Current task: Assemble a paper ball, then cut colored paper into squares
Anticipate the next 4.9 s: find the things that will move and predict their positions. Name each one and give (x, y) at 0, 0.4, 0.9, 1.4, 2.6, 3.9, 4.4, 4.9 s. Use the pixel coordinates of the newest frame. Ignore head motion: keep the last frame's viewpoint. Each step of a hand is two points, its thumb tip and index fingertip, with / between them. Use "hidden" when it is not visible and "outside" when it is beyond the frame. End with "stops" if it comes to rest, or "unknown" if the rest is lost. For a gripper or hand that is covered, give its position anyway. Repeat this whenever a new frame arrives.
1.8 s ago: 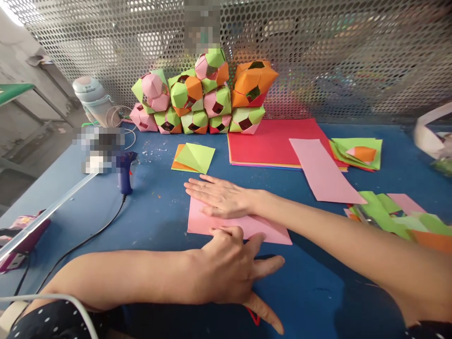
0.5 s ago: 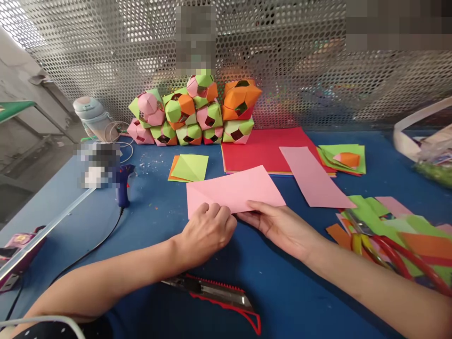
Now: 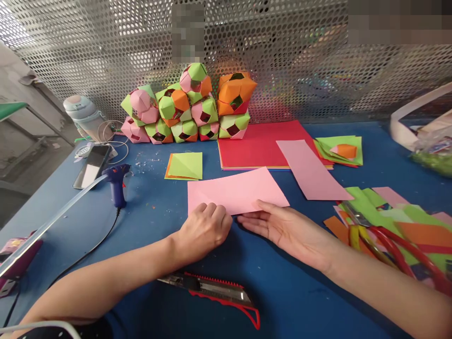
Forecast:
pink paper sheet: (235, 193) (234, 204) (236, 203) (237, 202) (240, 202) (234, 203) (217, 199) (216, 197)
red utility knife: (213, 290) (213, 290) (213, 290) (213, 290) (213, 290) (220, 294) (301, 221) (311, 209)
left hand: (222, 220)/(221, 225) (226, 232)/(224, 235) (249, 269)/(246, 246) (255, 265)/(243, 242) (258, 272)/(241, 243) (217, 228)/(216, 197) (201, 219)/(200, 189) (196, 215)/(199, 190)
right hand: (252, 203)/(249, 206) (259, 231)/(249, 230) (252, 240)/(240, 225) (247, 239)/(238, 228) (252, 242)/(237, 228) (253, 292)/(227, 275) (317, 234)/(304, 218) (325, 222)/(319, 209)

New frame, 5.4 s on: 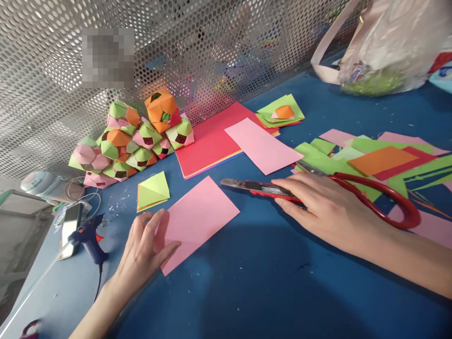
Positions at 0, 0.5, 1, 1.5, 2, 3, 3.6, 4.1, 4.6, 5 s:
red utility knife: (267, 190) (265, 192) (265, 191) (267, 194) (278, 204) (281, 211) (279, 212) (277, 214) (276, 217) (276, 218)
left hand: (171, 238)/(165, 211) (165, 228)/(164, 235) (163, 227)/(166, 225) (159, 227)/(163, 226) (173, 227)/(181, 216) (192, 231)/(206, 215) unknown
right hand: (279, 197)/(272, 185) (279, 198)/(272, 188) (278, 197)/(271, 187) (280, 198)/(271, 187) (294, 206)/(279, 197) (300, 214)/(280, 206) (299, 219)/(277, 209) (299, 220)/(279, 212) (296, 222)/(276, 215) (294, 224)/(276, 216)

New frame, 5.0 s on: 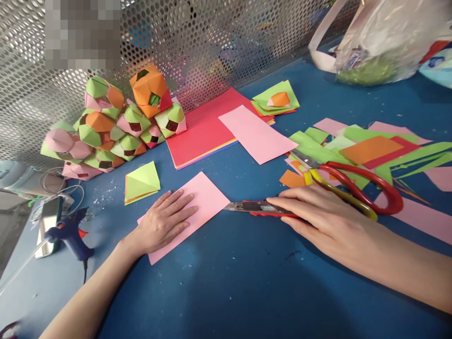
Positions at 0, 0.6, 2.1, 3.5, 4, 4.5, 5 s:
red utility knife: (268, 208) (269, 209) (256, 218) (244, 232) (238, 235) (232, 241) (228, 246)
right hand: (286, 213)/(269, 206) (284, 215)/(267, 208) (277, 223)/(259, 215) (269, 240)/(244, 234) (259, 243)/(240, 238) (252, 248)/(240, 250) (244, 252)/(230, 249)

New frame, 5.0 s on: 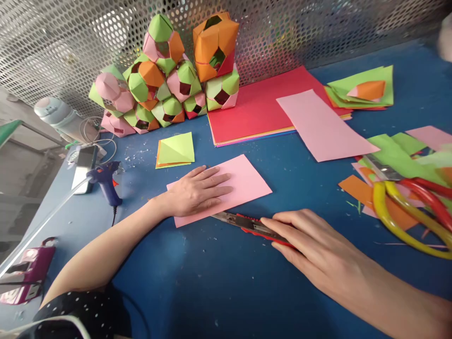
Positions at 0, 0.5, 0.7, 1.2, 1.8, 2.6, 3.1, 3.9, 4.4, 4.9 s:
pink paper sheet: (221, 188) (222, 189) (221, 189) (223, 189) (224, 190) (222, 190) (218, 187) (219, 187) (220, 181) (227, 162)
red utility knife: (259, 227) (251, 230) (242, 231) (236, 234) (227, 236) (222, 254) (223, 248) stops
left hand: (217, 203)/(231, 190) (218, 205)/(231, 191) (219, 204)/(232, 191) (219, 204)/(231, 191) (220, 205)/(232, 192) (219, 205)/(230, 192) (214, 199)/(230, 182) (217, 205)/(231, 179) (203, 182)/(212, 167) (196, 171)/(194, 154)
right hand: (280, 236)/(261, 230) (267, 239)/(249, 228) (259, 241)/(241, 228) (250, 242)/(233, 230) (240, 244)/(223, 233) (243, 254)/(221, 248) (292, 181)/(268, 178) (269, 173)/(256, 169) (264, 175)/(258, 166) (279, 158)/(271, 147)

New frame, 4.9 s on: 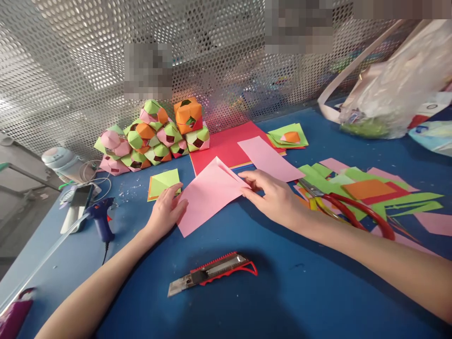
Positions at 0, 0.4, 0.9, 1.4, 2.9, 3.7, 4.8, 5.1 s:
pink paper sheet: (208, 193) (201, 191) (188, 184) (189, 189) (206, 218) (204, 215) stops
pink paper strip with creased end: hidden hidden (218, 182) (227, 161) (221, 170) stops
left hand: (185, 201)/(184, 187) (178, 196)/(177, 198) (169, 191)/(167, 194) (173, 193)/(169, 191) (186, 209)/(188, 198) (181, 206)/(184, 197) (197, 233)/(198, 238) (197, 231)/(199, 238)
right hand: (243, 188)/(237, 180) (232, 173)/(236, 175) (233, 162)/(234, 158) (247, 149)/(249, 146) (219, 196)/(217, 193) (221, 221)/(213, 224) (233, 221)/(225, 226) (234, 220)/(226, 226)

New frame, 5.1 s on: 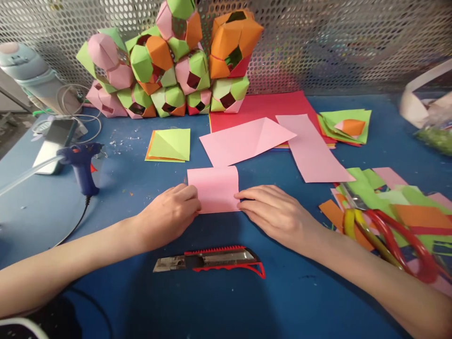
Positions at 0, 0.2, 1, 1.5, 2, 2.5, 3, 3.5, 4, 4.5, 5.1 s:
pink paper sheet: (213, 189) (214, 189) (214, 189) (213, 190) (208, 186) (203, 194) (200, 196) (211, 190) stops
left hand: (198, 208)/(198, 215) (197, 207)/(198, 215) (196, 215)/(200, 222) (251, 274)/(222, 235) (257, 290)/(225, 234) (256, 307)/(222, 242) (256, 308)/(222, 243) (250, 286)/(220, 239) (248, 280)/(223, 236) (252, 281)/(229, 233) (252, 285)/(227, 234)
right hand: (249, 207)/(235, 211) (249, 207)/(236, 212) (253, 205)/(237, 208) (252, 204)/(235, 204) (225, 220)/(200, 203) (207, 207)/(188, 187) (205, 204)/(184, 185) (258, 208)/(230, 202) (258, 207)/(235, 204) (246, 218)/(224, 201) (220, 205)/(205, 172)

